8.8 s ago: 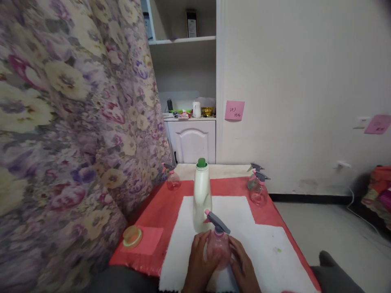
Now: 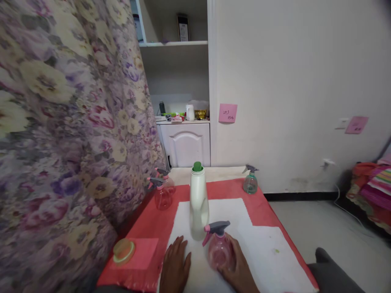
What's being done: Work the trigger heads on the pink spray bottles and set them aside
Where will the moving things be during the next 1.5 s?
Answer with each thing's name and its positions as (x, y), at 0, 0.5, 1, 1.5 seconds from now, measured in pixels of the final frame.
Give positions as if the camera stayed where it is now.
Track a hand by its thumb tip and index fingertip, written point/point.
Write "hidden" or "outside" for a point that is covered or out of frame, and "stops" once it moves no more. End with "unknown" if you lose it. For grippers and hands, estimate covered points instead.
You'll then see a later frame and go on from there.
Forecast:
left hand: (187, 254)/(187, 242) (212, 260)/(209, 240) (230, 267)/(217, 236) (224, 266)/(220, 230)
right hand: (221, 265)/(226, 236) (220, 264)/(226, 236) (228, 256)/(230, 239) (223, 263)/(230, 239)

